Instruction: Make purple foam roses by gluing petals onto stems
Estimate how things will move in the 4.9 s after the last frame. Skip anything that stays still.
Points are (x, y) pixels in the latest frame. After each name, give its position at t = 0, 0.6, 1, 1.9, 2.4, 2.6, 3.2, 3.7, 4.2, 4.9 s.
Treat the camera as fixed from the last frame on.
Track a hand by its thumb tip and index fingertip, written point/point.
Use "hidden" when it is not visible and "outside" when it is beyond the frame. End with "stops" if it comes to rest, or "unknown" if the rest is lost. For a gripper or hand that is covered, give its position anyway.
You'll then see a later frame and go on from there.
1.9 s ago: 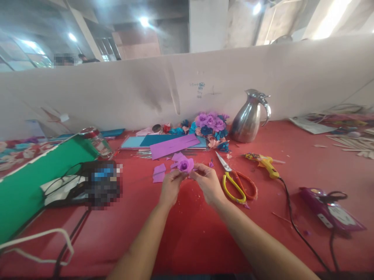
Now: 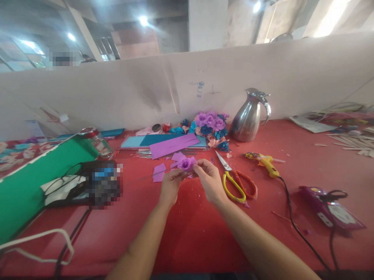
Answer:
left hand: (189, 175)/(189, 174) (188, 173)/(189, 173) (187, 173)/(188, 171) (188, 173)/(190, 176) (189, 174)/(190, 176) (185, 170)/(182, 167) (184, 173)/(186, 171) (186, 171)/(186, 167) (182, 171)/(185, 168) (185, 172)/(184, 162)
right hand: (193, 165)/(194, 169) (194, 173)/(191, 172) (188, 177)/(183, 175) (186, 172)/(185, 173) (187, 173)/(188, 173) (188, 170)/(189, 172) (187, 171)/(189, 173) stops

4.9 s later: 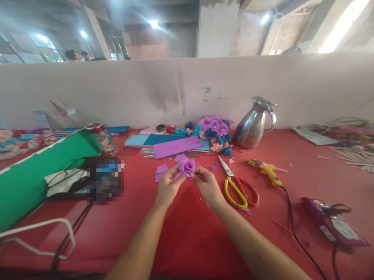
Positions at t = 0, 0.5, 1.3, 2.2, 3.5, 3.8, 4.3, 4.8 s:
left hand: (189, 174)/(188, 164) (184, 173)/(184, 164) (180, 170)/(179, 171) (179, 169)/(175, 172) (185, 172)/(186, 172) (180, 170)/(179, 165) (185, 171)/(184, 169) (186, 173)/(186, 173)

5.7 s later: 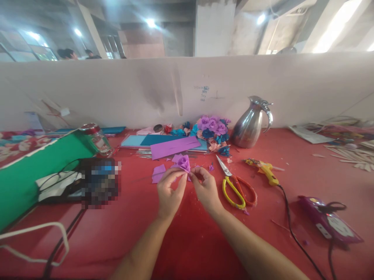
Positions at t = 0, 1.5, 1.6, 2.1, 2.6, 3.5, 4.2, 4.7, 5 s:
purple foam rose on stem: (183, 163) (181, 170) (181, 171) (184, 163) (189, 165) (190, 166) (188, 166) (186, 167) (177, 165)
left hand: (185, 175)/(188, 174) (184, 173)/(185, 171) (184, 174)/(186, 172) (186, 174)/(187, 172) (188, 175)/(190, 174) (186, 175)/(189, 175) (187, 173)/(189, 175) (186, 172)/(188, 169) (181, 171)/(180, 167)
right hand: (190, 173)/(190, 174) (192, 177)/(189, 173) (191, 178)/(188, 173) (191, 175)/(192, 173) (193, 173)/(195, 171) (189, 177)/(186, 177) (202, 166)/(200, 170) (201, 167)/(198, 174) (204, 164)/(202, 170)

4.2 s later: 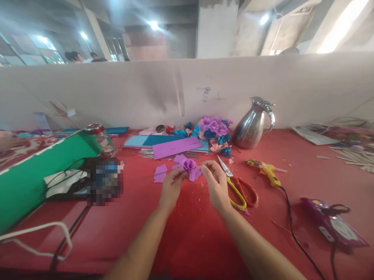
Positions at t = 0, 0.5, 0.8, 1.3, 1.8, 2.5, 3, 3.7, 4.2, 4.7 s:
purple foam rose on stem: (189, 166) (188, 167) (179, 164) (155, 156) (146, 159) (147, 161) (168, 166) (170, 169) (171, 170) (178, 171)
purple foam petal: hidden hidden hidden (174, 176) (174, 176) (176, 175) (181, 177) (184, 175) (189, 178) (190, 187)
left hand: (188, 172)/(190, 175) (187, 172)/(189, 169) (182, 171)/(181, 167) (163, 165)/(161, 166) (154, 163)/(153, 163) (157, 164)/(156, 166) (182, 174)/(181, 169) (184, 173)/(182, 170) (186, 177)/(183, 175) (187, 183)/(185, 184)
right hand: (203, 166)/(201, 169) (202, 167)/(199, 174) (205, 164)/(203, 170) (201, 180)/(194, 179) (190, 178)/(185, 176) (183, 181)/(180, 180) (186, 174)/(186, 176) (186, 178)/(184, 179) (227, 174)/(223, 170) unknown

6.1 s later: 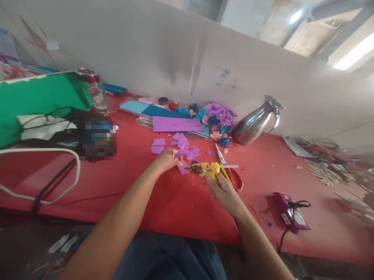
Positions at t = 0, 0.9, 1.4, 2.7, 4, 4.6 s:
yellow hot glue gun: (211, 170) (211, 173) (213, 173) (211, 171) (251, 164) (253, 167)
left hand: (181, 165)/(180, 162) (182, 165)/(181, 163) (182, 165)/(181, 163) (182, 167)/(180, 164) (183, 164)/(181, 161) (190, 164)/(187, 160)
right hand: (207, 178)/(206, 181) (214, 193)/(212, 183) (212, 180)/(213, 183) (208, 178)/(207, 181) (253, 159)/(251, 164) (189, 164)/(188, 166)

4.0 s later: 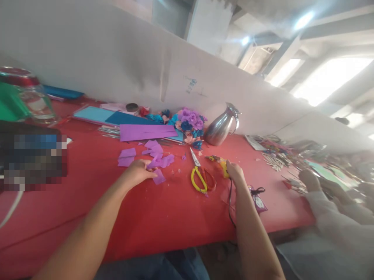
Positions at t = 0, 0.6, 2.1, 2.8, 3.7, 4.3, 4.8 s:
purple foam rose on stem: (155, 162) (156, 166) (163, 155) (159, 150) (161, 153) stops
purple foam petal: (159, 177) (165, 178) (175, 155) (173, 156) stops
left hand: (157, 176)/(155, 172) (164, 175)/(161, 171) (162, 161)/(161, 157) (162, 161)/(159, 161) (164, 161)/(162, 160) (163, 161)/(161, 160) (161, 161)/(160, 161)
right hand: (223, 161)/(222, 165) (163, 175)/(162, 177) (182, 150)/(179, 154) (180, 152)/(178, 156) (177, 154)/(174, 157) stops

